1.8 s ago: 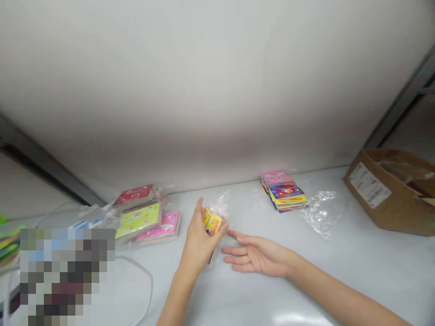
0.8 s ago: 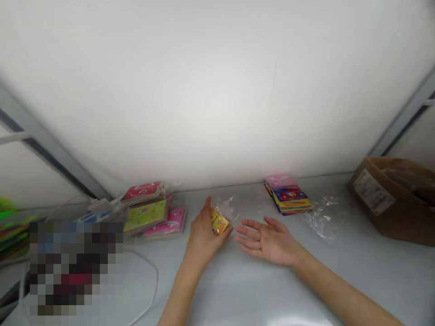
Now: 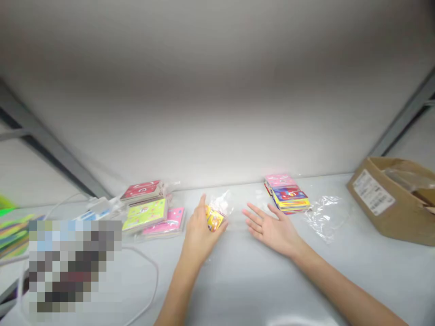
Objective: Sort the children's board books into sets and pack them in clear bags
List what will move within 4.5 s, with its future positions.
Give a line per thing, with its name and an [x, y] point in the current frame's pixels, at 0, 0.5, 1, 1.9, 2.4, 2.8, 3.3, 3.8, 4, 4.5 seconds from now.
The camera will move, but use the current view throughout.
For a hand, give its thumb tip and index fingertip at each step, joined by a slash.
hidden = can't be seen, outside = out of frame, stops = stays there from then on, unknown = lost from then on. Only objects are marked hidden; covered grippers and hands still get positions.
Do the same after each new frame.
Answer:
bagged yellow book set: [215, 220] [215, 220] [215, 219] [224, 224] [206, 216] [210, 217] [209, 217] [207, 217] [207, 217] [216, 222]
left hand: [225, 221]/[205, 195] [226, 221]/[206, 195] [224, 219]/[204, 194] [235, 236]/[221, 199] [218, 213]/[196, 192] [222, 215]/[199, 192] [220, 215]/[197, 193] [218, 215]/[196, 193] [218, 215]/[196, 193] [227, 230]/[212, 197]
right hand: [265, 206]/[248, 204] [248, 223]/[236, 224] [249, 224]/[237, 227] [275, 205]/[252, 202] [254, 214]/[238, 216] [239, 221]/[228, 226] [231, 225]/[222, 224] [234, 226]/[225, 229] [235, 226]/[226, 228] [255, 205]/[240, 200]

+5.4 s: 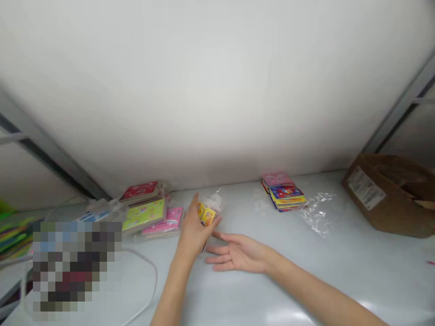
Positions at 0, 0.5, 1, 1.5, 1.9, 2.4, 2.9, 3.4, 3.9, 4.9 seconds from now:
bagged yellow book set: [207, 216] [207, 216] [208, 216] [219, 223] [220, 222] [241, 232] [243, 232] [241, 234] stops
left hand: [218, 216]/[197, 194] [217, 216]/[198, 193] [219, 217]/[199, 194] [230, 233]/[216, 200] [230, 230]/[217, 198] [249, 247]/[239, 208] [252, 247]/[241, 211] [254, 249]/[235, 207] [253, 251]/[241, 213] [252, 248]/[242, 215]
right hand: [221, 236]/[210, 236] [230, 233]/[220, 235] [239, 219]/[230, 222] [260, 201]/[241, 197] [269, 196]/[260, 188] [249, 206]/[234, 208] [250, 204]/[235, 206] [239, 217]/[230, 214] [236, 225]/[229, 217] [236, 226]/[230, 218]

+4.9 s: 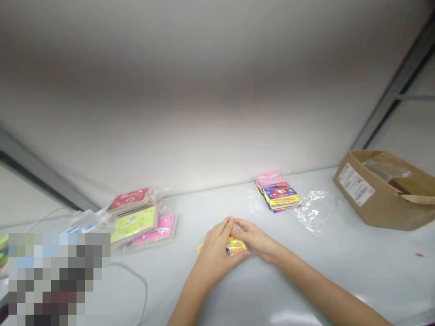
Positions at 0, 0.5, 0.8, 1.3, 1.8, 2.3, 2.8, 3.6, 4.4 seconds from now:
bagged yellow book set: [232, 245] [234, 246] [235, 245] [219, 240] [195, 195] [199, 194] stops
clear plastic bag: [313, 210] [313, 210] [313, 210] [313, 210] [313, 210] [313, 210] [313, 210] [324, 174] [217, 243]
left hand: [247, 254]/[236, 220] [245, 254]/[237, 220] [247, 255]/[238, 220] [234, 239]/[232, 224] [218, 194]/[215, 188] [243, 185]/[241, 171] [303, 212]/[292, 202] [279, 195]/[276, 189] [187, 267]/[192, 261]
right hand: [229, 232]/[224, 224] [230, 233]/[224, 226] [230, 233]/[225, 226] [235, 224]/[231, 218] [236, 224]/[233, 221] [238, 221]/[234, 221] [236, 216]/[233, 219] [245, 217]/[237, 219] [244, 214]/[238, 214]

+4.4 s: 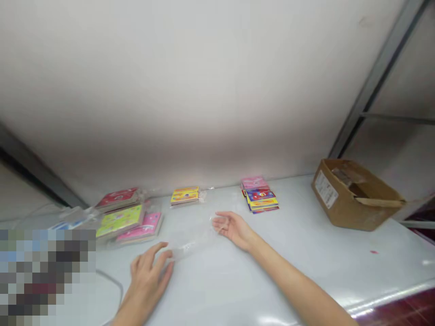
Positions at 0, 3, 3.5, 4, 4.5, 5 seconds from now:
blue and red board book: [260, 194] [260, 212] [258, 225] [251, 228] stops
stack of colorful board books: [262, 203] [263, 219] [263, 232] [260, 236] stops
second clear plastic bag: hidden [234, 206] [234, 206] [236, 202] [217, 214] [215, 211]
left hand: [166, 262]/[171, 256] [269, 231]/[260, 213] [264, 241]/[255, 221] [190, 248]/[180, 229] [167, 262]/[154, 246] [166, 263]/[156, 247]
right hand: [223, 214]/[218, 214] [272, 211]/[270, 206] [277, 211]/[277, 204] [242, 199]/[242, 206] [223, 210]/[224, 213] [227, 204]/[225, 207]

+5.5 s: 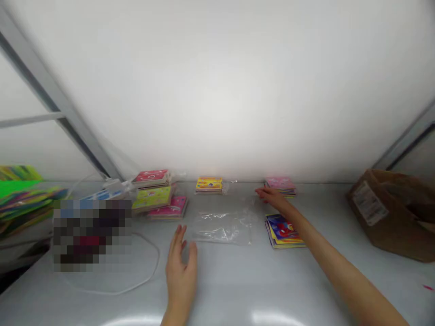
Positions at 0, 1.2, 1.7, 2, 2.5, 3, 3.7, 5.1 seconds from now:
second clear plastic bag: [245, 200] [239, 205] [239, 209] [243, 208] [246, 208] [248, 207] [255, 198] [305, 194]
left hand: [193, 242]/[186, 227] [192, 242]/[188, 229] [202, 244]/[201, 231] [203, 244]/[202, 233] [197, 243]/[195, 233] stops
right hand: [259, 192]/[254, 193] [248, 196]/[243, 198] [245, 202]/[241, 206] [251, 199]/[246, 202] [251, 202]/[248, 204] [254, 201]/[250, 201] [257, 196]/[254, 189] unknown

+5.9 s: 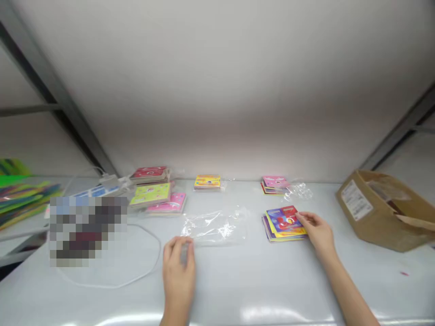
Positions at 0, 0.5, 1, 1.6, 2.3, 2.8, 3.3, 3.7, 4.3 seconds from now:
clear plastic bag: [214, 226] [217, 228] [218, 226] [220, 227] [226, 227] [227, 230] [227, 230] [229, 234] [232, 239]
blue and red board book: [285, 219] [292, 217] [296, 211] [289, 209] [287, 213] [284, 219] [283, 221] [277, 229] [269, 232]
left hand: [191, 245]/[193, 243] [193, 246]/[194, 244] [195, 245]/[195, 244] [196, 245]/[196, 244] [198, 245]/[198, 243] [199, 245]/[200, 243] [200, 246]/[201, 244] [204, 246]/[205, 244] [208, 250]/[210, 248]
right hand: [297, 215]/[299, 215] [308, 215]/[309, 214] [308, 215]/[308, 212] [305, 214]/[303, 209] [306, 215]/[305, 210] [303, 218]/[298, 211] [302, 221]/[298, 217] [296, 226]/[290, 223] [289, 232]/[283, 227]

